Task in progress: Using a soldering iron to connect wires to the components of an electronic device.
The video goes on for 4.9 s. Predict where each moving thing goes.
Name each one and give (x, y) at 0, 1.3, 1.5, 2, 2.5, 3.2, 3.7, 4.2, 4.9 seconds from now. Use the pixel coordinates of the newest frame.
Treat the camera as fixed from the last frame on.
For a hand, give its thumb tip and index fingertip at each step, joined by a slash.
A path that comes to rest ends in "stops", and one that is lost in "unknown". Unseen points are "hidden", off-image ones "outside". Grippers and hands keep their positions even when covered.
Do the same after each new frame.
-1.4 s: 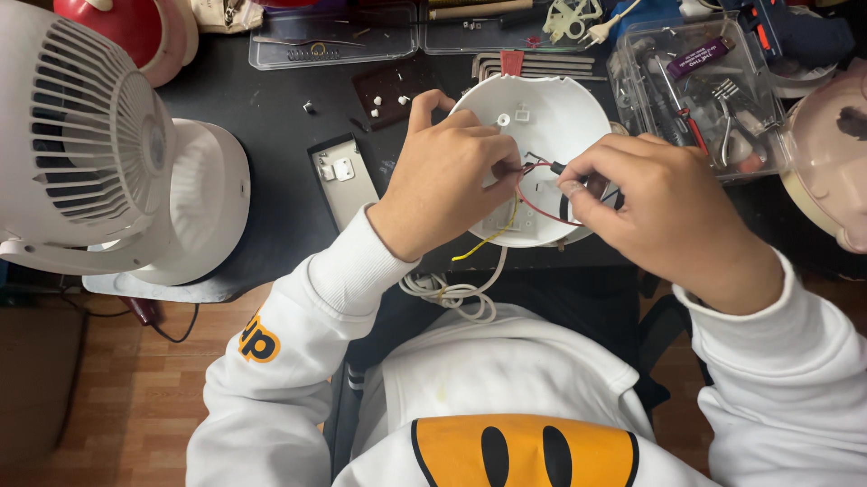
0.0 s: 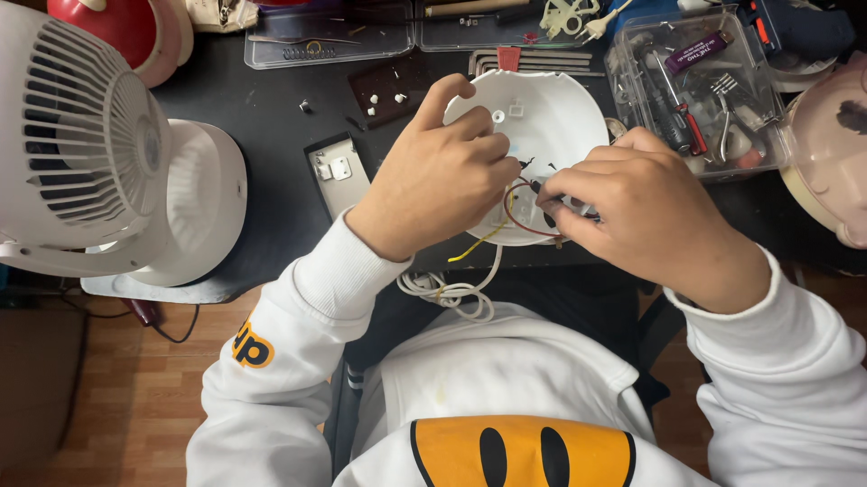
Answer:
left hand: (493, 149)/(478, 183) (513, 157)/(500, 163) (513, 157)/(500, 161) (504, 158)/(498, 158) (497, 163)/(508, 164) (506, 167)/(511, 159) (516, 168)/(509, 163) (508, 157)/(506, 160) (497, 161)/(493, 165)
right hand: (555, 199)/(555, 206) (561, 193)/(562, 205) (535, 194)/(537, 204) (529, 194)/(534, 199) (538, 197)/(534, 202) (539, 198)/(538, 202) (541, 201)/(538, 204) (542, 192)/(544, 192) (521, 203)/(530, 216)

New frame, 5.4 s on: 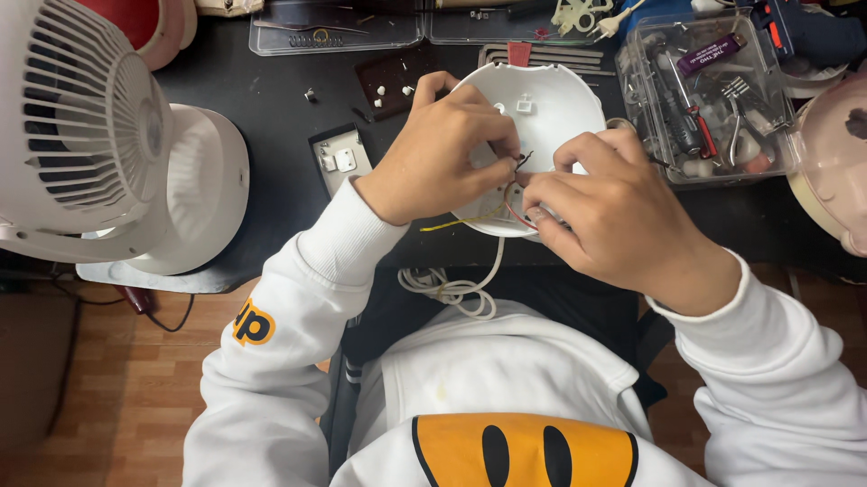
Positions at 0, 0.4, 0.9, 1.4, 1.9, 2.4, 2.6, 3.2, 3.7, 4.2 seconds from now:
left hand: (511, 161)/(506, 164) (508, 164)/(507, 165) (512, 160)/(518, 166) (496, 125)/(499, 155) (485, 132)/(475, 155) (503, 163)/(473, 160) (483, 154)/(467, 162) (471, 149)/(467, 164) (493, 157)/(479, 161) (483, 161)/(483, 162)

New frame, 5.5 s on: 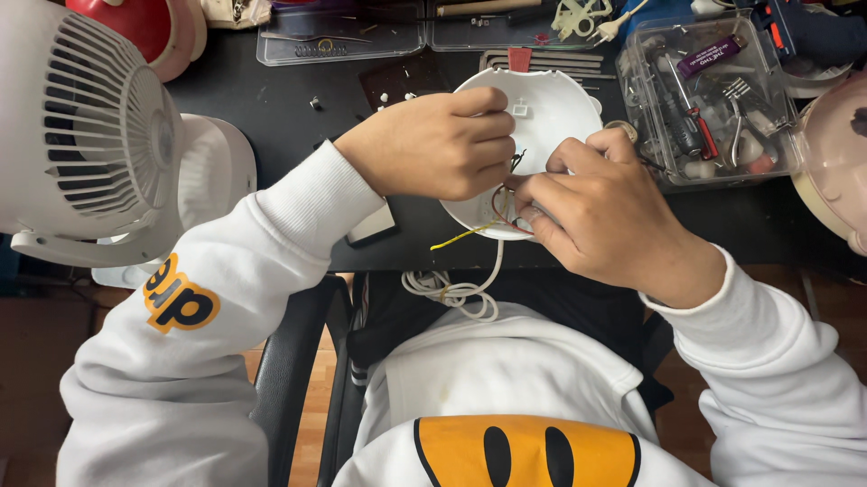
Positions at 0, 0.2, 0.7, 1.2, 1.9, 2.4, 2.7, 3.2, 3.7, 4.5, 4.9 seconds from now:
left hand: (525, 166)/(478, 165) (527, 166)/(480, 160) (498, 139)/(478, 167) (477, 140)/(468, 162) (495, 155)/(465, 163) (475, 141)/(468, 160) (490, 162)/(462, 166) (464, 154)/(463, 171) (512, 144)/(482, 172) (502, 135)/(477, 156) (497, 150)/(479, 162)

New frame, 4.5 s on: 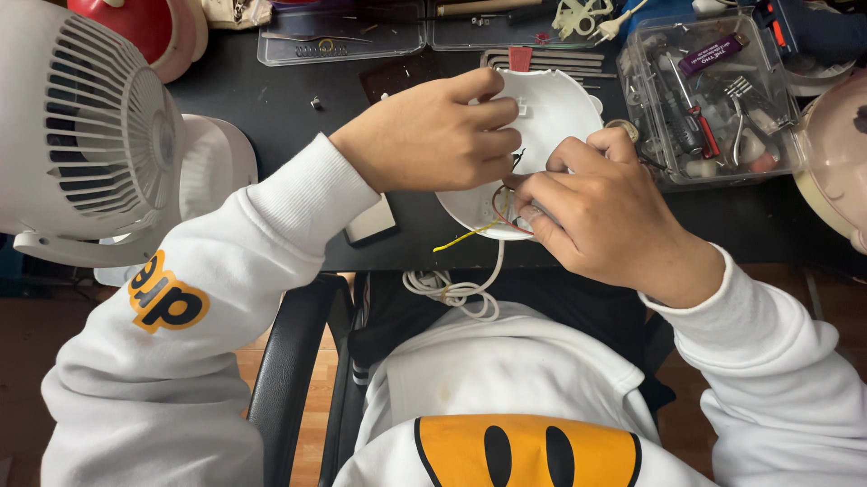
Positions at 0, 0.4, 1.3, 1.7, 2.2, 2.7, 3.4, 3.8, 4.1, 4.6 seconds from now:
left hand: (503, 135)/(478, 156) (498, 150)/(480, 162) (491, 154)/(470, 174) (492, 143)/(476, 159) (489, 143)/(471, 174) (469, 136)/(462, 161) (496, 144)/(479, 155) (495, 159)/(481, 166) (497, 171)/(489, 165) (488, 163)/(478, 166)
right hand: (527, 207)/(531, 205) (528, 207)/(534, 205) (529, 203)/(532, 206) (527, 206)/(530, 203) (524, 205)/(530, 205) (522, 202)/(527, 202) (525, 205)/(531, 206) (544, 190)/(541, 185) (546, 185)/(543, 186) (533, 193)/(539, 196)

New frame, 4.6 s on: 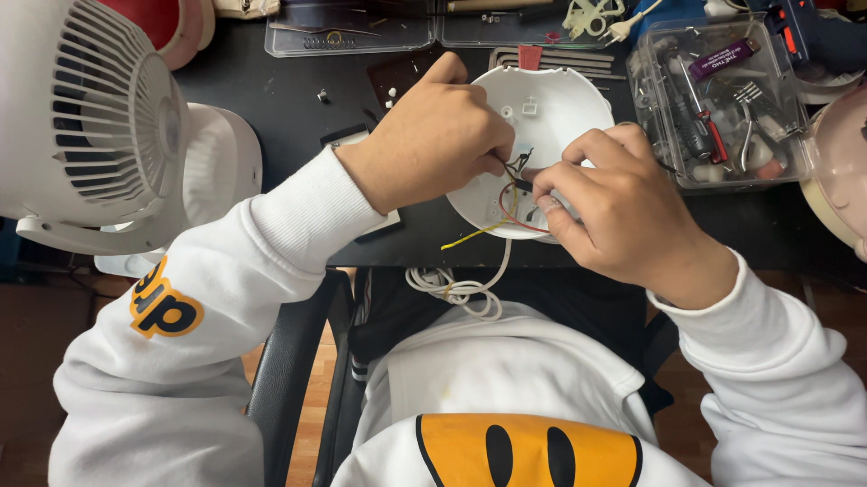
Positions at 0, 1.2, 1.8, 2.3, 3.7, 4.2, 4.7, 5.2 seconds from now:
left hand: (497, 162)/(487, 165) (493, 136)/(481, 149) (503, 152)/(486, 142) (538, 170)/(483, 162) (497, 150)/(478, 151) (506, 149)/(490, 147) (493, 149)/(488, 145) (498, 155)/(488, 141)
right hand: (543, 193)/(549, 196) (537, 196)/(543, 199) (534, 200)/(541, 200) (538, 198)/(544, 201) (534, 199)/(538, 201) (540, 116)/(554, 126) (526, 111)/(539, 117) (518, 113)/(534, 125)

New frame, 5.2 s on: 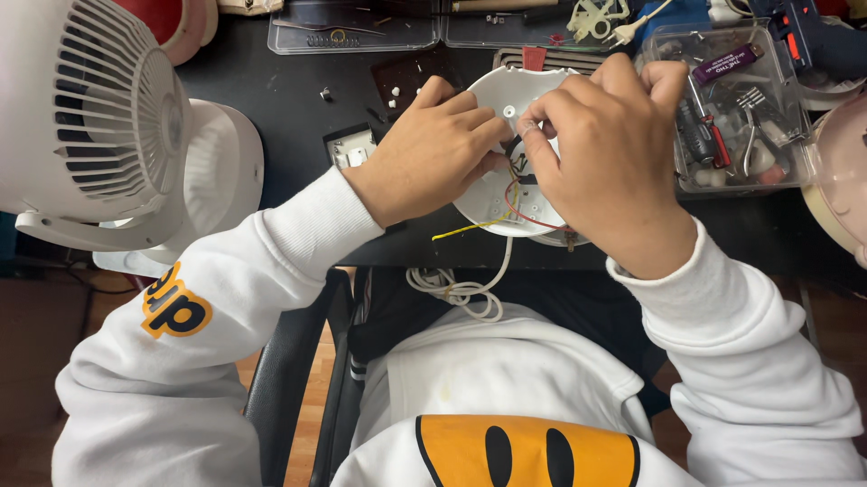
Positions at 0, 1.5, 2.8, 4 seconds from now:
left hand: (502, 155)/(491, 141) (499, 148)/(502, 150) (506, 144)/(470, 139) (506, 164)/(486, 166)
right hand: (523, 114)/(539, 126) (513, 184)/(523, 183) (537, 154)/(526, 158) (521, 160)/(523, 145)

